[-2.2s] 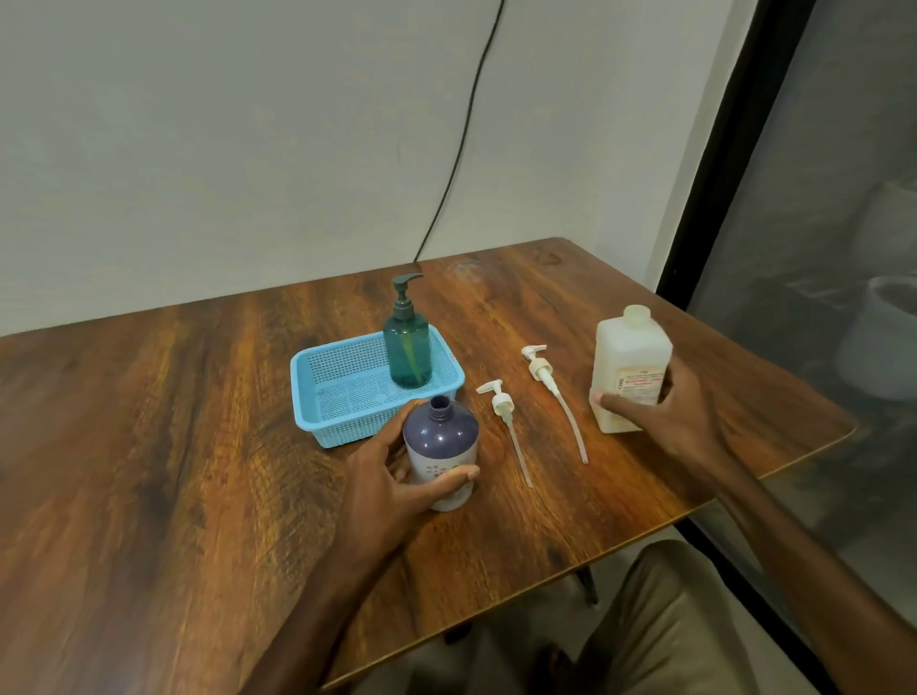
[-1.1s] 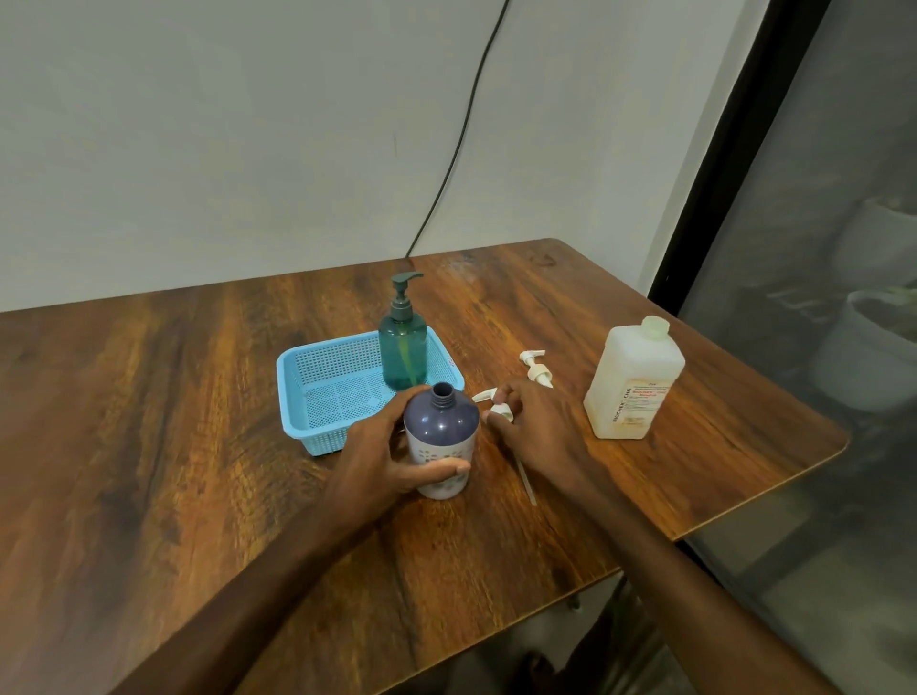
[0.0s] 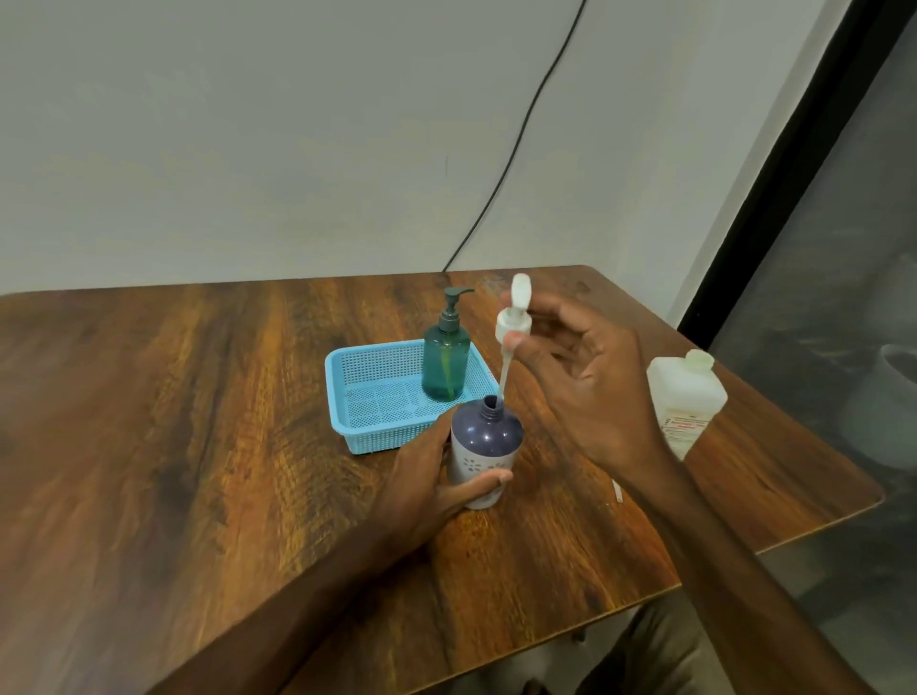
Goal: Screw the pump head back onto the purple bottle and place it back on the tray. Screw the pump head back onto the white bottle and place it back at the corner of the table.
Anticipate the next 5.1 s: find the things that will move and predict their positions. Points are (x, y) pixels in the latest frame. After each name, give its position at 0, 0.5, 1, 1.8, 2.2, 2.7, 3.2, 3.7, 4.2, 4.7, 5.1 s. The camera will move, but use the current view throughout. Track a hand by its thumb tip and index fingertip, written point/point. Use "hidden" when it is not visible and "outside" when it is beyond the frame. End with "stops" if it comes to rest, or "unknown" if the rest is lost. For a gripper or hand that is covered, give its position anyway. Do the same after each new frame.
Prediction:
purple bottle with floral label: (484, 453) (481, 454) (479, 456) (478, 457) (481, 456) (478, 457) (482, 458) (452, 421) (381, 374) stops
white pump head with short tube: (513, 325) (497, 383) (490, 401) (491, 402) (491, 401) (489, 402) (492, 407) (449, 354) (383, 321) (380, 330) (382, 328)
left hand: (508, 474)/(487, 409) (506, 476)/(479, 408) (503, 474)/(478, 406) (505, 474)/(480, 404) (507, 474)/(481, 404) (503, 472)/(480, 406) (498, 478)/(480, 414) (469, 434)/(441, 379) (403, 377)/(367, 345) (418, 403)/(359, 349) (467, 476)/(447, 413)
right hand: (515, 335)/(516, 294) (491, 399)/(499, 364) (483, 409)/(491, 366) (472, 417)/(502, 374) (482, 411)/(498, 385) (474, 408)/(496, 383) (489, 414)/(480, 392) (532, 386)/(526, 364) (526, 422)/(520, 412) (559, 399)/(572, 375) (550, 403)/(556, 392)

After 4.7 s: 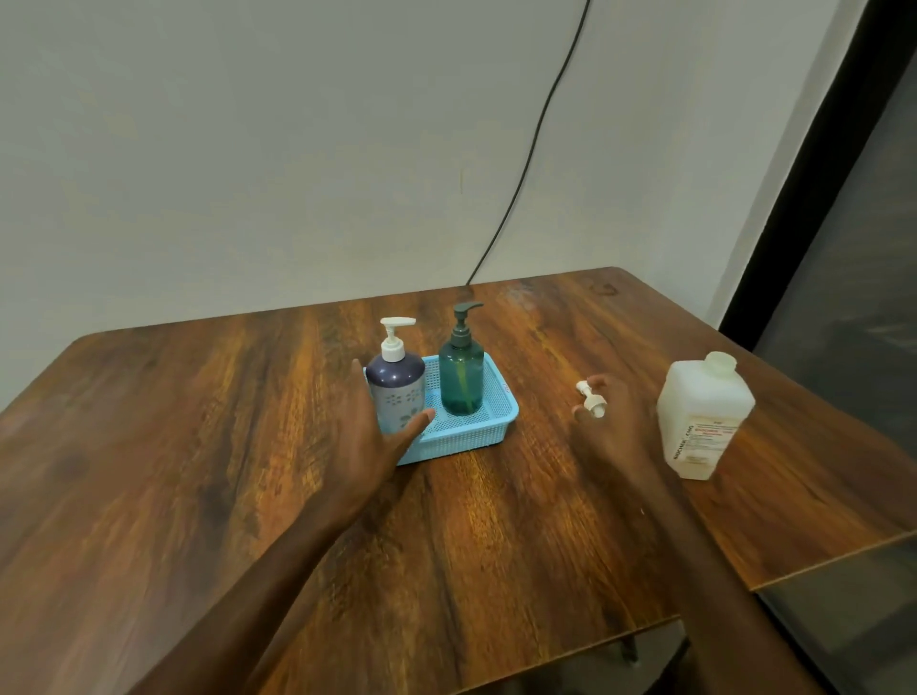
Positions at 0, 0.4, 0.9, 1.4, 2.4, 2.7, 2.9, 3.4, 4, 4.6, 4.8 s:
translucent white rectangular bottle: (702, 417) (702, 417) (702, 417) (690, 417) (569, 441) (561, 441) (562, 441) (567, 436) (567, 441) stops
white pump head with long curved tube: (595, 404) (578, 412) (713, 384) (761, 390) (612, 263) (576, 372) stops
left hand: (431, 417)/(375, 366) (477, 487)/(454, 426) (670, 451)/(635, 374) (705, 441)/(675, 372) (582, 463)/(547, 377) (576, 463)/(545, 391) (579, 464)/(548, 394) (607, 385)/(570, 348) (577, 391)/(584, 364) (597, 383)/(570, 351) (583, 387)/(573, 356)
right hand: (576, 407)/(589, 382) (567, 412)/(572, 400) (704, 387)/(726, 349) (756, 391)/(776, 355) (608, 270)/(616, 232) (562, 383)/(584, 351) (554, 393)/(589, 361) (547, 417)/(572, 373) stops

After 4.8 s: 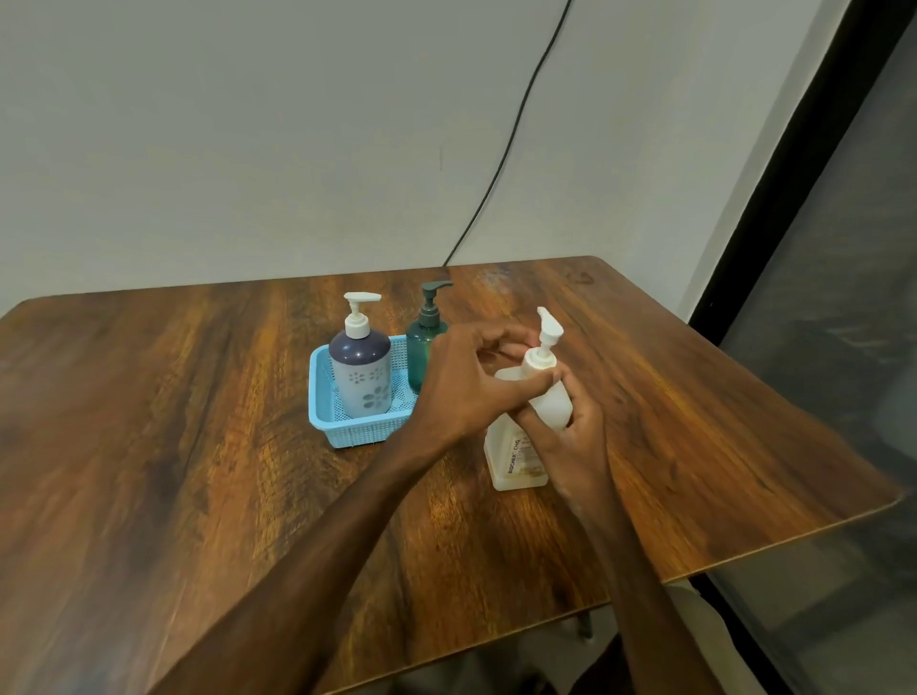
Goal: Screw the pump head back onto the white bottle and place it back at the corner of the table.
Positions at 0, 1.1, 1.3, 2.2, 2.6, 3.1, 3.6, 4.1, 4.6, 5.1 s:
left hand: (548, 371)/(539, 339) (551, 375)/(540, 314) (563, 372)/(542, 341) (557, 393)/(554, 335) (561, 362)/(551, 337) (536, 383)/(553, 347) (539, 373)/(540, 332) (560, 389)/(548, 325) (555, 374)/(548, 351) (550, 385)/(543, 362)
right hand: (508, 396)/(536, 357) (509, 397)/(534, 356) (506, 400)/(533, 360) (511, 399)/(532, 359) (507, 396)/(534, 360) (505, 397)/(536, 353) (508, 391)/(537, 352) (506, 395)/(534, 361) (510, 397)/(532, 361) (516, 410)/(517, 373)

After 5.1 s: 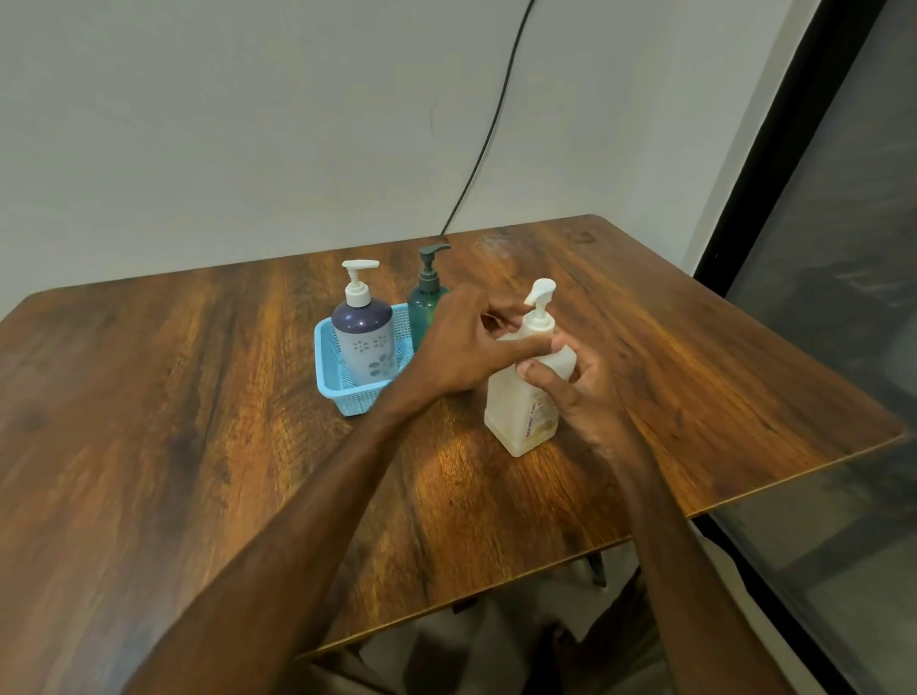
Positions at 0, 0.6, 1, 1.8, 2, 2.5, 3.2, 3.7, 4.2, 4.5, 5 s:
purple bottle with floral label: (365, 340) (365, 340) (365, 340) (365, 340) (365, 340) (365, 340) (363, 309) (364, 283) stops
translucent white rectangular bottle: (527, 393) (531, 394) (528, 389) (529, 388) (544, 381) (593, 366) (593, 366) (593, 366) (593, 366) (594, 367) (615, 268)
white pump head with short tube: (357, 292) (357, 292) (357, 292) (357, 292) (357, 292) (357, 292) (354, 266) (358, 241) stops
white pump head with long curved tube: (537, 325) (540, 327) (537, 323) (536, 322) (553, 318) (612, 307) (612, 307) (612, 307) (612, 307) (607, 307) (628, 213)
light blue plastic basket tray: (397, 360) (397, 360) (397, 360) (397, 360) (397, 360) (397, 360) (396, 330) (395, 304) stops
green pump bottle: (426, 310) (426, 310) (426, 310) (426, 310) (426, 310) (426, 310) (423, 295) (420, 270) stops
left hand: (552, 337)/(544, 316) (548, 340)/(545, 321) (555, 333)/(545, 331) (542, 341)/(534, 305) (520, 340)/(513, 308) (436, 387)/(424, 354) (359, 364)/(350, 356) (366, 340)/(343, 317) (542, 375)/(520, 330) (574, 387)/(565, 343) (553, 329)/(547, 313)
right hand: (519, 364)/(519, 328) (518, 362)/(522, 334) (513, 397)/(551, 341) (513, 423)/(549, 372) (525, 414)/(566, 368) (585, 392)/(673, 354) (443, 342)/(442, 333) (446, 317)/(446, 297) (583, 396)/(604, 385) (559, 406)/(628, 356) (589, 303)/(630, 277)

